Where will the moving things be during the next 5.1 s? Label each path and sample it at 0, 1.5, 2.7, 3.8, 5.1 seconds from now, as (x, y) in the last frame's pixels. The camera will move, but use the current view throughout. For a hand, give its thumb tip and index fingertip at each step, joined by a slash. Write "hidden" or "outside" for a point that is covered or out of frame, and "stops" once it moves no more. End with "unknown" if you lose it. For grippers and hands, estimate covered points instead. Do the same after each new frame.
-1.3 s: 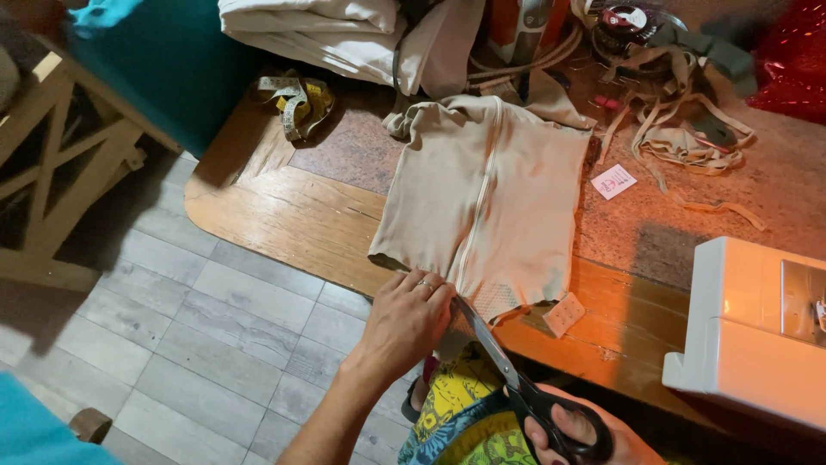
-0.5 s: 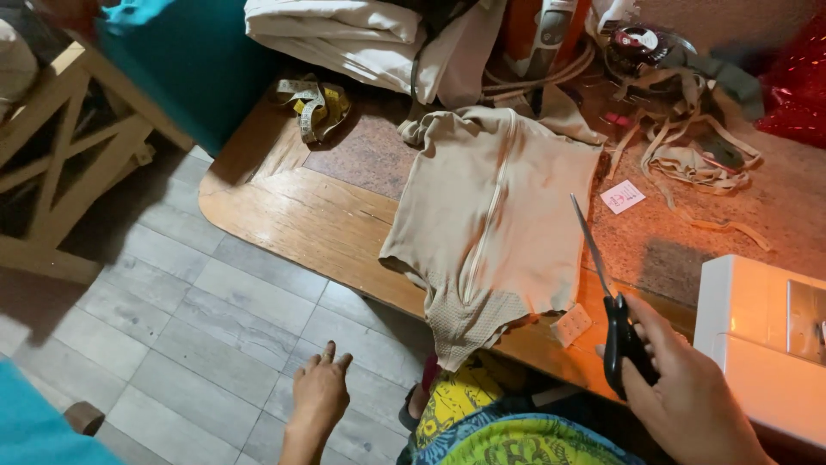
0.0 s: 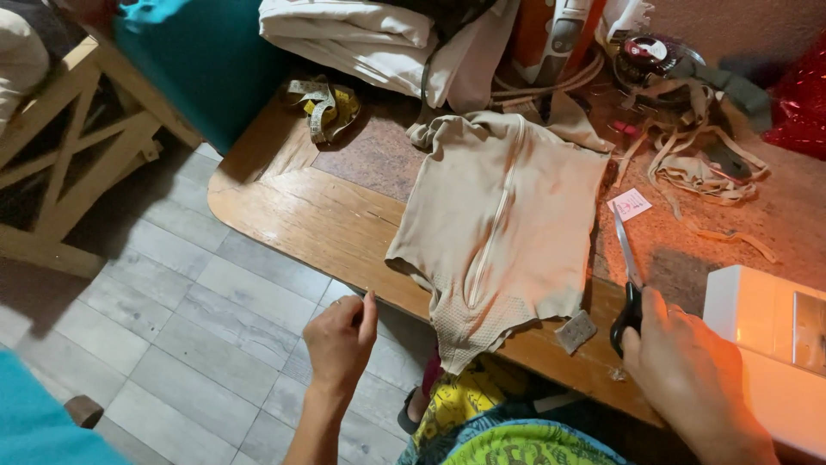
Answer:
beige zippered bodysuit: (499, 223) (511, 227) (509, 208) (500, 210) (495, 209)
left hand: (367, 295)/(355, 330) (398, 261)/(399, 253) (409, 255)/(413, 251) (471, 298)/(463, 263) (407, 253)/(410, 241)
right hand: (636, 331)/(652, 325) (575, 362)/(577, 337) (560, 364)/(558, 348) (560, 358)/(560, 352) (430, 298)/(418, 265)

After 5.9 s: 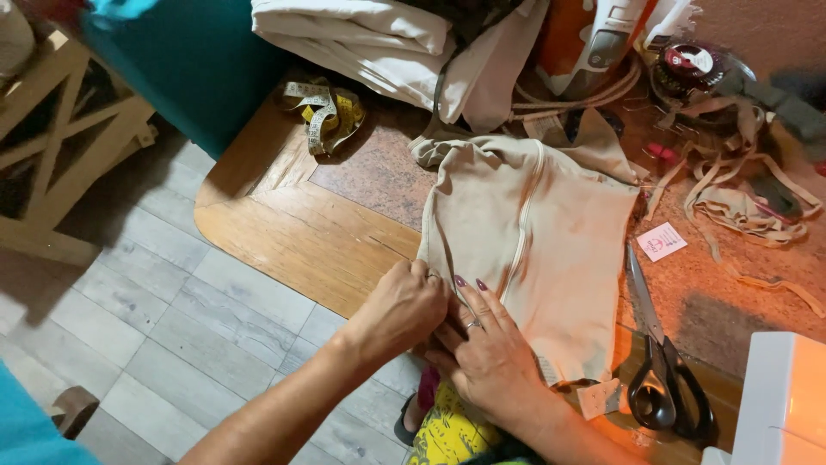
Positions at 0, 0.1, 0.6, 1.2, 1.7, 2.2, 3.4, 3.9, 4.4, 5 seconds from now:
left hand: (440, 296)/(429, 299) (430, 294)/(424, 294) (385, 293)/(389, 292) (428, 294)/(424, 295) (419, 285)/(408, 288) (412, 229)/(416, 225) (426, 219)/(418, 220) (426, 221)/(416, 222) (421, 220)/(412, 221) (275, 340)/(265, 376)
right hand: (434, 358)/(428, 314) (431, 356)/(428, 311) (427, 355)/(425, 309) (435, 361)/(430, 312) (428, 359)/(435, 321) (424, 358)/(427, 315) (425, 357)/(427, 312) (424, 356)/(428, 310) (426, 355)/(428, 310) (433, 380)/(433, 337)

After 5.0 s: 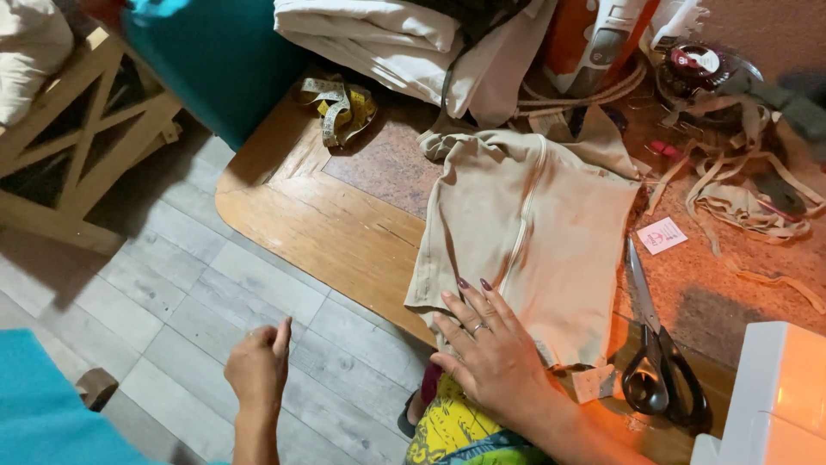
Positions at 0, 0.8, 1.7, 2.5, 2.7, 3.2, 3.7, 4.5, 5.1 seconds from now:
left hand: (286, 321)/(275, 355) (327, 331)/(311, 372) (398, 302)/(417, 296) (508, 390)/(493, 317) (512, 369)/(497, 294) (375, 343)/(387, 379) (456, 422)/(460, 419) (436, 451)/(455, 421) (436, 437)/(458, 417)
right hand: (431, 357)/(433, 317) (596, 402)/(596, 363) (607, 427)/(605, 381) (494, 406)/(504, 341) (512, 398)/(529, 332) (608, 399)/(608, 354) (633, 398)/(618, 363) (592, 419)/(595, 389) outside/(436, 460)

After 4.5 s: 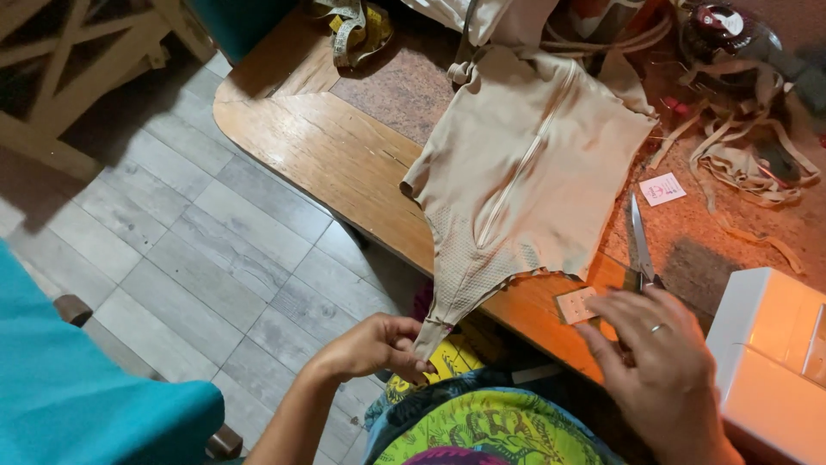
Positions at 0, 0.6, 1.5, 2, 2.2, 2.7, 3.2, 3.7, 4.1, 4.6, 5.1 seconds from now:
left hand: (423, 365)/(442, 342) (425, 351)/(447, 336) (433, 306)/(442, 304) (448, 323)/(451, 310) (447, 324)/(451, 310) (447, 324)/(452, 310) (450, 315)/(454, 317) (449, 318)/(458, 321) (410, 277)/(461, 318) (442, 346)/(458, 319) (451, 339)/(456, 323)
right hand: (581, 331)/(588, 303) (418, 365)/(426, 363) (451, 308)/(458, 305) (449, 303)/(467, 305) (450, 302)/(467, 305) (455, 294)/(466, 298) (453, 309)/(459, 304) (517, 383)/(518, 387) (525, 392)/(529, 397) stops

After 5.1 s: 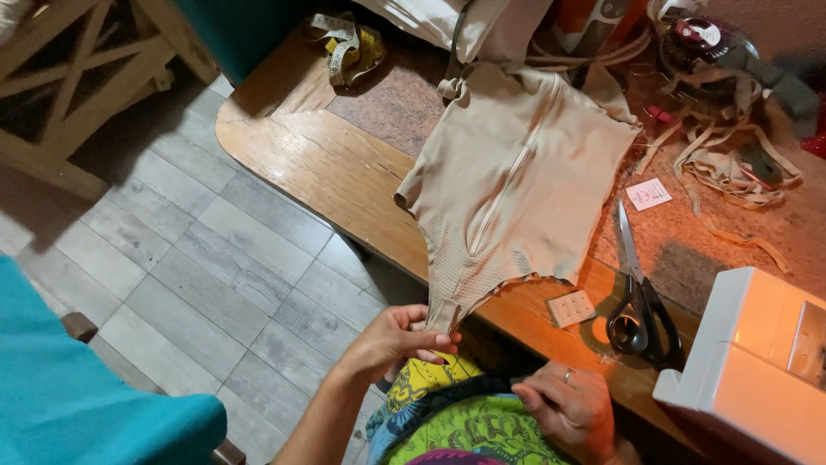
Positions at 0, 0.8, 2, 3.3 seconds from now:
beige zippered bodysuit: (514, 177) (524, 181) (519, 193) (510, 193)
small beige hook-and-eye tab: (570, 307) (570, 307) (568, 317) (555, 288)
left hand: (447, 341)/(452, 326) (427, 313)/(430, 318) (425, 308)/(419, 313) (427, 316)/(429, 314)
right hand: (515, 389)/(520, 390) (526, 385)/(534, 394) (576, 315)/(591, 302) (559, 299)/(560, 299)

